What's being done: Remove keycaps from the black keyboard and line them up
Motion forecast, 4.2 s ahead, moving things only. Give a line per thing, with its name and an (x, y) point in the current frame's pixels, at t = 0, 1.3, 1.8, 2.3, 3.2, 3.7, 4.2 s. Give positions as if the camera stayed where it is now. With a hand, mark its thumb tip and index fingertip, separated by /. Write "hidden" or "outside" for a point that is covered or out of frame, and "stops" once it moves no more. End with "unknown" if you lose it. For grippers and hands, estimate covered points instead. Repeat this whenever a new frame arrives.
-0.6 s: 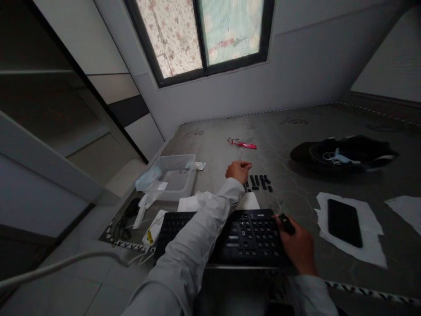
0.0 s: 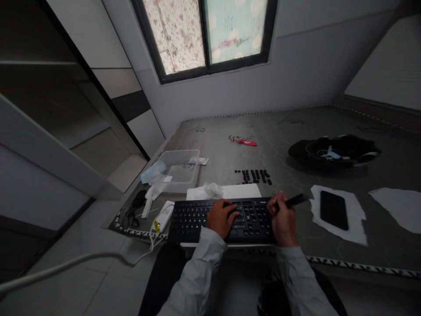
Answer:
black pen-like prying tool: (294, 201) hidden (243, 214) (251, 211) (271, 209) (286, 203) (286, 204)
black keycap: hidden hidden (230, 205) (232, 204) (256, 199) (238, 169) (237, 172)
left hand: (239, 213)/(238, 207) (232, 210)/(236, 207) (232, 210)/(235, 209) (229, 206)/(233, 202) (256, 200)/(256, 197) (240, 169)/(236, 169) (238, 172)/(232, 170)

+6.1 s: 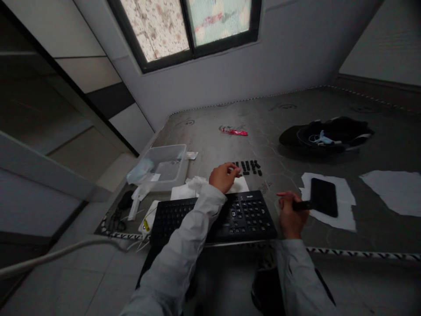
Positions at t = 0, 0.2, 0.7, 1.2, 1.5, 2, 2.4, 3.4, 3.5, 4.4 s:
black pen-like prying tool: (301, 205) (307, 210) (251, 198) (238, 195) (229, 211) (233, 220) (228, 215) (237, 219) (237, 218) (237, 222)
left hand: (240, 169)/(239, 171) (222, 205)/(223, 203) (224, 218)/(224, 210) (224, 219)/(224, 210) (219, 214)/(223, 210) (216, 212)/(220, 209) (212, 211)/(214, 209) (217, 216)/(219, 211) stops
right hand: (288, 192)/(278, 196) (297, 195)/(286, 209) (242, 188)/(241, 203) (228, 190)/(230, 204) (216, 205)/(220, 216) (219, 209)/(222, 219) (223, 211)/(217, 206) (238, 220)/(229, 211) (239, 219)/(230, 211) (237, 216)/(229, 212)

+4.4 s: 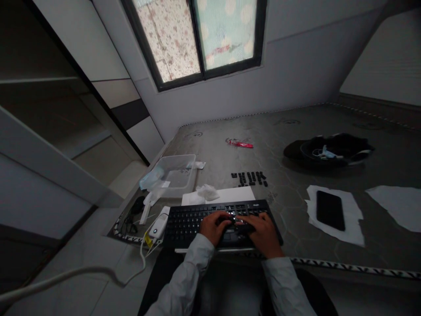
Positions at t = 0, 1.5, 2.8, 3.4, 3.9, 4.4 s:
black pen-like prying tool: (245, 227) (281, 210) (281, 210) (281, 210) (288, 211) (308, 220)
black keycap: (231, 219) (234, 178) stops
left hand: (229, 222)/(230, 217) (235, 178)/(229, 178) stops
right hand: (245, 222)/(237, 218) (271, 203)/(269, 210) (271, 204)/(268, 209) (271, 204)/(269, 210) (277, 203)/(274, 207) (295, 207)/(286, 213)

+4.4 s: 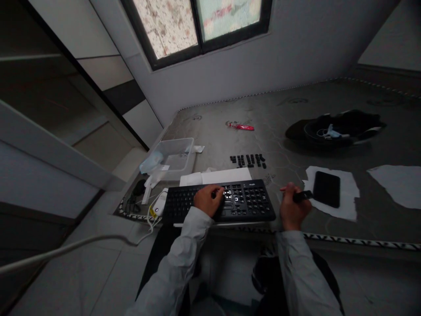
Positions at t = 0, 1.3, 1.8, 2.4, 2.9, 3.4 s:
black pen-like prying tool: (301, 197) (237, 186) (238, 193) (240, 202) (242, 198) (231, 203)
black keycap: hidden hidden (224, 203) (223, 203) (216, 196) (217, 199)
left hand: (224, 189)/(223, 190) (226, 207)/(225, 200) (223, 208)/(225, 200) (222, 204)/(222, 203) (213, 198)/(216, 196) (215, 200)/(215, 197)
right hand: (289, 184)/(280, 191) (227, 181)/(226, 192) unknown

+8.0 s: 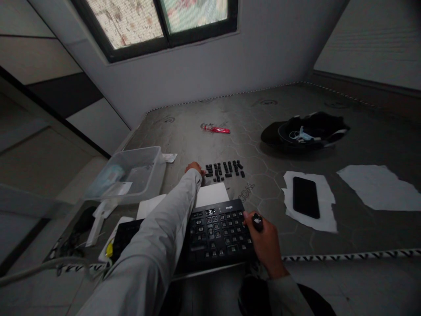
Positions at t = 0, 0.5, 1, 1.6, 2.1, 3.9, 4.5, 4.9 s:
black pen-like prying tool: (257, 222) (257, 229) (265, 273) (222, 252) (216, 237) (215, 273) (199, 267) (200, 264)
black keycap: hidden hidden hidden hidden hidden (189, 255) (180, 253) (181, 252)
right hand: (244, 215)/(247, 228) (248, 223)/(248, 225) (239, 251)/(235, 260) (201, 241)/(205, 253) (197, 229)/(201, 243) (199, 255)/(204, 267) (193, 258)/(187, 246) (195, 255)/(190, 246)

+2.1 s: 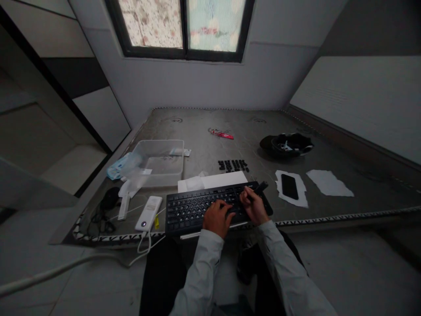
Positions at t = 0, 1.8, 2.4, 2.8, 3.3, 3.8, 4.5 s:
black pen-like prying tool: (259, 190) (256, 212) (240, 215) (241, 214) (247, 214) (266, 199) (270, 196)
black keycap: hidden (231, 210) (226, 208) (227, 207) (228, 207) (229, 170) (220, 171)
left hand: (233, 214)/(231, 207) (231, 211)/(231, 208) (223, 208)/(225, 206) (225, 208)/(226, 205) (227, 206)/(227, 206) (228, 172)/(223, 172) (221, 171)/(214, 166)
right hand: (245, 187)/(245, 197) (246, 202)/(245, 213) (234, 211)/(231, 203) (236, 209)/(231, 204) (242, 205)/(239, 202) (261, 195)/(259, 195) (263, 191)/(261, 194)

